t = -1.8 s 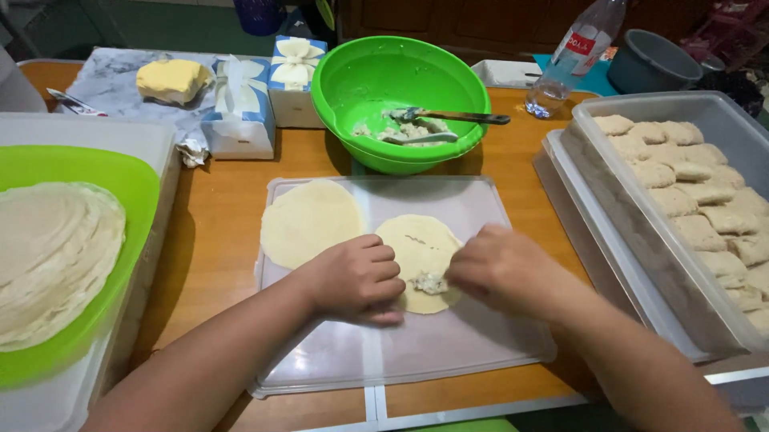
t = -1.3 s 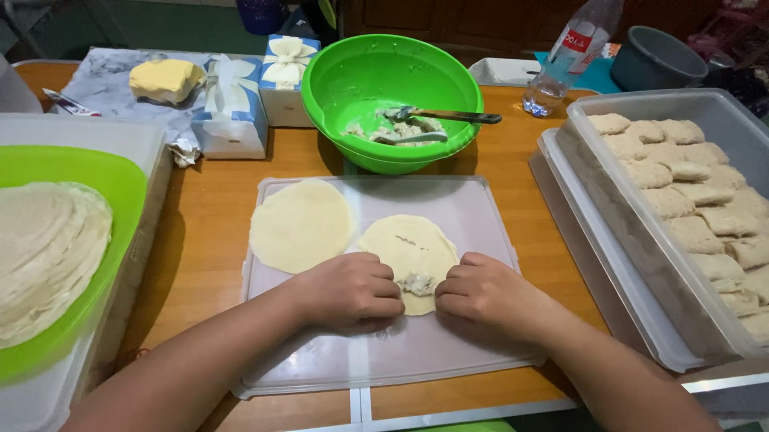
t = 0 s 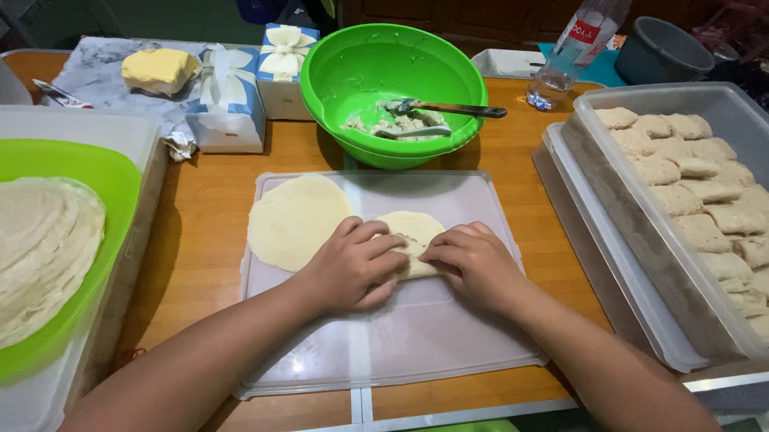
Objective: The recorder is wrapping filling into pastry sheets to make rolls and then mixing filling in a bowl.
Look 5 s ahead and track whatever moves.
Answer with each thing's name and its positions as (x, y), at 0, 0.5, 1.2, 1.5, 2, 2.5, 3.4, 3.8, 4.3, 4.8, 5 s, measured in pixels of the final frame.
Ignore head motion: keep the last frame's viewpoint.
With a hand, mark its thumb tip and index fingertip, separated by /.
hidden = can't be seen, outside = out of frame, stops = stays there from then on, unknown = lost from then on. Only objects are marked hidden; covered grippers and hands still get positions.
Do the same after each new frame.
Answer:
pastry wrapper with filling: (411, 245) (411, 243) (416, 244) (416, 243) (413, 245) (413, 244) (421, 243) (418, 242) (423, 245) (429, 258) (428, 260)
left hand: (393, 283)/(399, 265) (398, 307)/(412, 268) (394, 303)/(410, 264) (392, 303)/(407, 269) (376, 254)/(388, 231) (379, 235)/(378, 219) (405, 209)/(400, 204) (396, 222)/(404, 211) (400, 252)/(409, 238) (443, 245)/(459, 238) (447, 245)/(458, 238)
right hand: (434, 267)/(427, 258) (447, 261)/(427, 249) (430, 307)/(422, 259) (421, 319)/(414, 260) (422, 301)/(412, 272) (386, 301)/(366, 274) (423, 283)/(415, 268) (421, 286)/(414, 268) (452, 262)/(446, 240) (459, 262)/(467, 256) (458, 261)/(466, 259)

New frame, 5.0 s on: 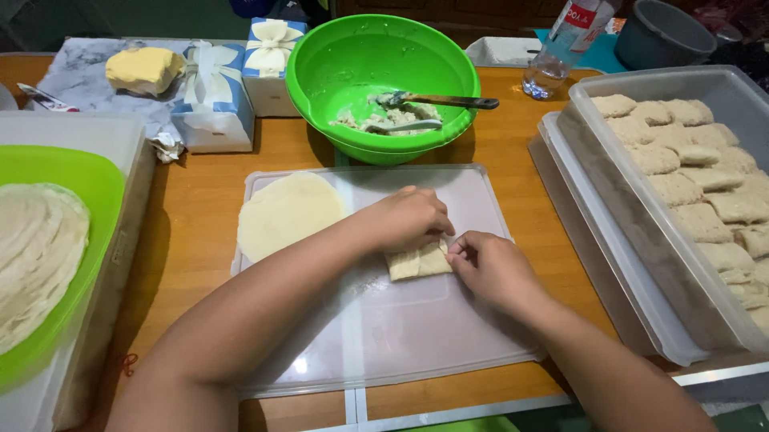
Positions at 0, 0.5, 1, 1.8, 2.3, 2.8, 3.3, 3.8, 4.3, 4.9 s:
pastry wrapper with filling: (419, 258) (417, 252) (414, 252) (401, 254) (401, 246) (397, 243) (394, 240) (395, 233) stops
left hand: (438, 243)/(449, 235) (430, 234)/(440, 227) (417, 229)/(430, 225) (398, 239)/(409, 233) (381, 253)/(395, 247) (381, 298)/(401, 262) (392, 299)/(401, 258) (395, 257)/(393, 246) (385, 237)/(379, 235) (387, 264)/(392, 244)
right hand: (449, 258)/(457, 256) (435, 262)/(445, 236) (434, 258)/(447, 232) (419, 269)/(424, 259) (420, 284)/(411, 267) (419, 286)/(410, 265) (417, 273)/(407, 254) (420, 248)/(408, 240) (407, 231)/(399, 220) (416, 249)/(408, 220)

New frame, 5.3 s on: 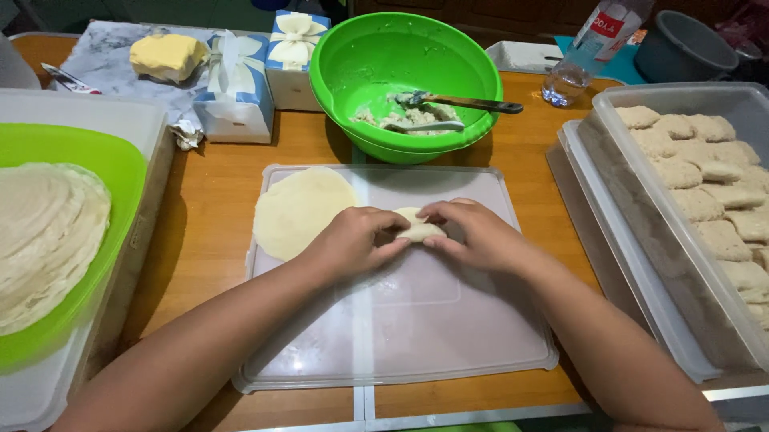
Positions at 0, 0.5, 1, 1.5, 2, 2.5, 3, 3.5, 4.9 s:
pastry wrapper with filling: (417, 227) (412, 224) (417, 216) (413, 215) (415, 217) (421, 217) (411, 217) (408, 201) (410, 197)
left hand: (404, 245)/(404, 228) (396, 211)/(392, 215) (401, 231)/(407, 214) (399, 231)/(408, 213) (411, 244)/(411, 212) (416, 227)/(415, 212) (408, 228)/(414, 210) (407, 206)/(406, 192) (408, 181)/(406, 176)
right hand: (429, 245)/(421, 219) (425, 218)/(416, 209) (434, 201)/(422, 191) (430, 226)/(424, 218) (426, 217)/(419, 198) (431, 216)/(421, 205) (424, 222)/(414, 206) (423, 196)/(422, 187) (420, 208)/(411, 180)

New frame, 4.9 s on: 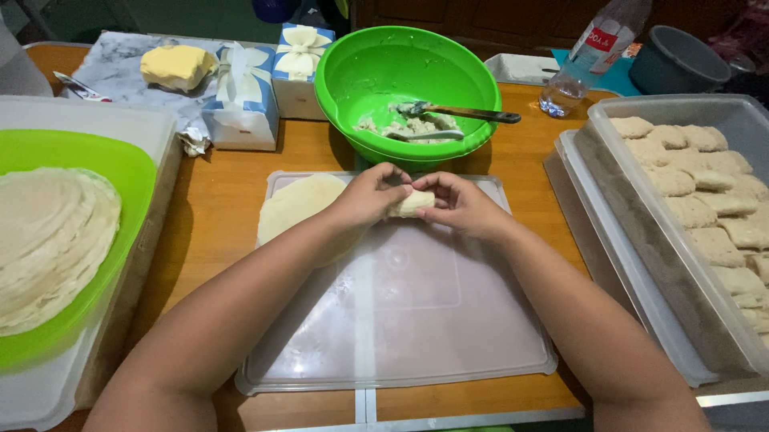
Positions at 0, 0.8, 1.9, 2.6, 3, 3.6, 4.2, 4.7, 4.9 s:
pastry wrapper with filling: (412, 204) (427, 231) (482, 239) (583, 253) outside (699, 154) (692, 159) (693, 159) (685, 155)
left hand: (410, 189)/(408, 183) (420, 237)/(436, 218) (469, 259)/(486, 226) (555, 295)/(556, 190) (411, 245)/(412, 200) (276, 238)/(289, 234) (282, 240)/(296, 232) (279, 237)/(291, 241) (282, 247)/(296, 233)
right hand: (421, 214)/(413, 187) (442, 256)/(428, 214) (528, 214)/(479, 220) (602, 245)/(568, 235) outside (699, 139)/(698, 148) (698, 146)/(695, 147) (700, 150)/(699, 156) (693, 151)/(702, 155)

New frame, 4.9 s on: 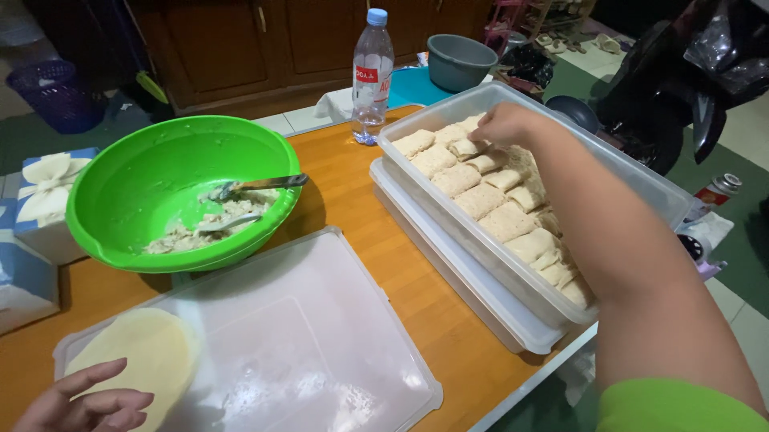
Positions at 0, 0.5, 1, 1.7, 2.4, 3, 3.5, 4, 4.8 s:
plain round pastry sheet: (138, 358) (138, 358) (108, 349) (133, 350) (132, 349) (137, 365) (136, 357) (174, 340) (246, 359)
left hand: (100, 402)/(120, 371) outside/(6, 423) outside outside/(2, 368) (34, 373)/(16, 365) (37, 369)/(26, 357) (82, 394)/(79, 377) (77, 394)/(62, 371) (169, 353)/(162, 326)
right hand: (470, 137)/(479, 136) (398, 137)/(402, 117) (88, 337)/(90, 322) (112, 307)/(120, 292) (108, 304)/(128, 297) (74, 359)/(29, 335) (62, 364)/(62, 343) (122, 336)/(125, 322) (229, 318)/(234, 300)

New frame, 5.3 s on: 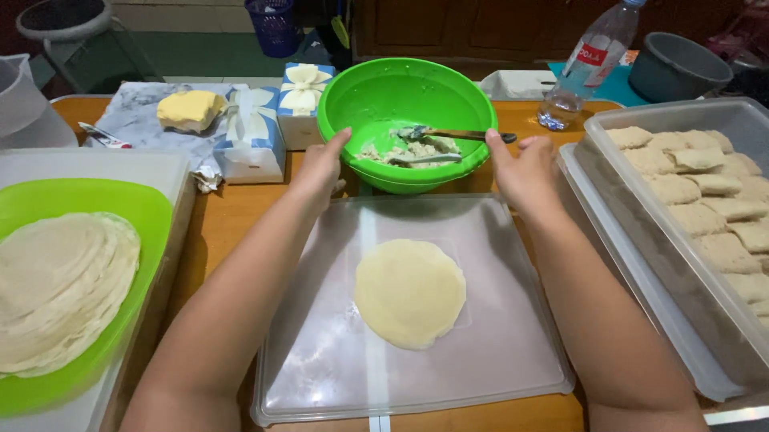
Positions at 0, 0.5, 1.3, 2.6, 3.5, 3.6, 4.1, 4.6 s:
green mixing bowl with filling: (407, 124) (466, 113) (605, 387) (643, 389) stops
wooden-handled spatula: (454, 134) (454, 134) (454, 134) (768, 353) (751, 348) (729, 345) (643, 383) outside
white plastic spoon: (428, 158) (428, 158) (428, 158) (527, 350) (489, 298) stops
left hand: (346, 132)/(352, 153) (398, 137)/(397, 140) outside (566, 364)/(571, 339) (535, 313)/(525, 298) stops
right hand: (492, 136)/(527, 146) (543, 160)/(527, 164) outside (757, 363)/(713, 329) (734, 353)/(718, 334) (711, 354)/(688, 326) (668, 391)/(624, 376) outside

